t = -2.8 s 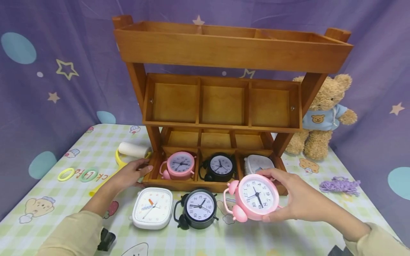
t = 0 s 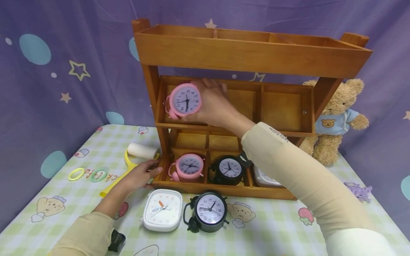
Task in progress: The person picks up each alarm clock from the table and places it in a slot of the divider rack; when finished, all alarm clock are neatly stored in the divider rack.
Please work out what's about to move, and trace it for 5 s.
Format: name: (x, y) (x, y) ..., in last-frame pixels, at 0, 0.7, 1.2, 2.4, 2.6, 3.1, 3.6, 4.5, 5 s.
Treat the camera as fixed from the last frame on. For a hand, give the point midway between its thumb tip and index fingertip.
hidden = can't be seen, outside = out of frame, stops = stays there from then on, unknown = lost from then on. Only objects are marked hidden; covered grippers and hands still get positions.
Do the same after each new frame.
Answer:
large pink twin-bell alarm clock: (185, 101) (187, 105) (188, 108) stops
right hand: (182, 104) (183, 103) (190, 99) (228, 142) (230, 154) (229, 177) (220, 198) (207, 209) (205, 209)

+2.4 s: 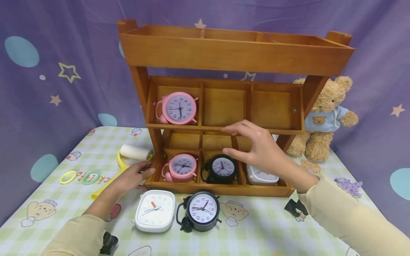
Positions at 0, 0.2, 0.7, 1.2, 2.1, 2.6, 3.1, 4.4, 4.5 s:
large black twin-bell alarm clock: (202, 210) (202, 210) (202, 210) (202, 210) (202, 210) (202, 211) (204, 211) (233, 171) (234, 164)
right hand: (218, 142) (220, 153) (220, 176) (212, 197) (200, 209) (198, 209) (199, 209) (229, 171) (231, 165)

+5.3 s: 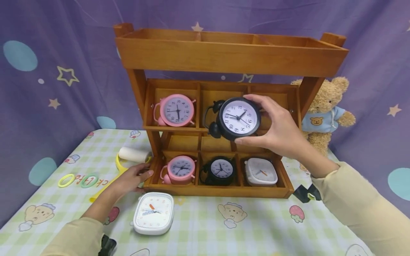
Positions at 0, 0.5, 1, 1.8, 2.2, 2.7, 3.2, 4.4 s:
large black twin-bell alarm clock: (237, 119) (233, 104) (227, 104) (226, 108) (226, 112) stops
right hand: (236, 119) (231, 103) (223, 103) (222, 106) (221, 103) (223, 105) (214, 129) (176, 197)

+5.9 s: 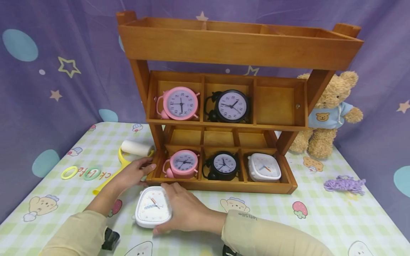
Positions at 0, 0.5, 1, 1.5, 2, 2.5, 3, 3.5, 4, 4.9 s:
large white square alarm clock: (154, 207) (155, 209) (166, 208) (181, 200) (208, 184) (237, 162) (263, 136) (282, 110) (280, 103) (277, 104)
right hand: (154, 206) (154, 210) (163, 207) (178, 199) (205, 185) (235, 162) (261, 139) (280, 113) (276, 104) (272, 102)

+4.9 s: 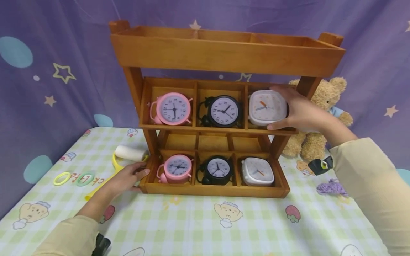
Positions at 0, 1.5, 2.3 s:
right hand: (263, 107) (267, 113) (281, 120)

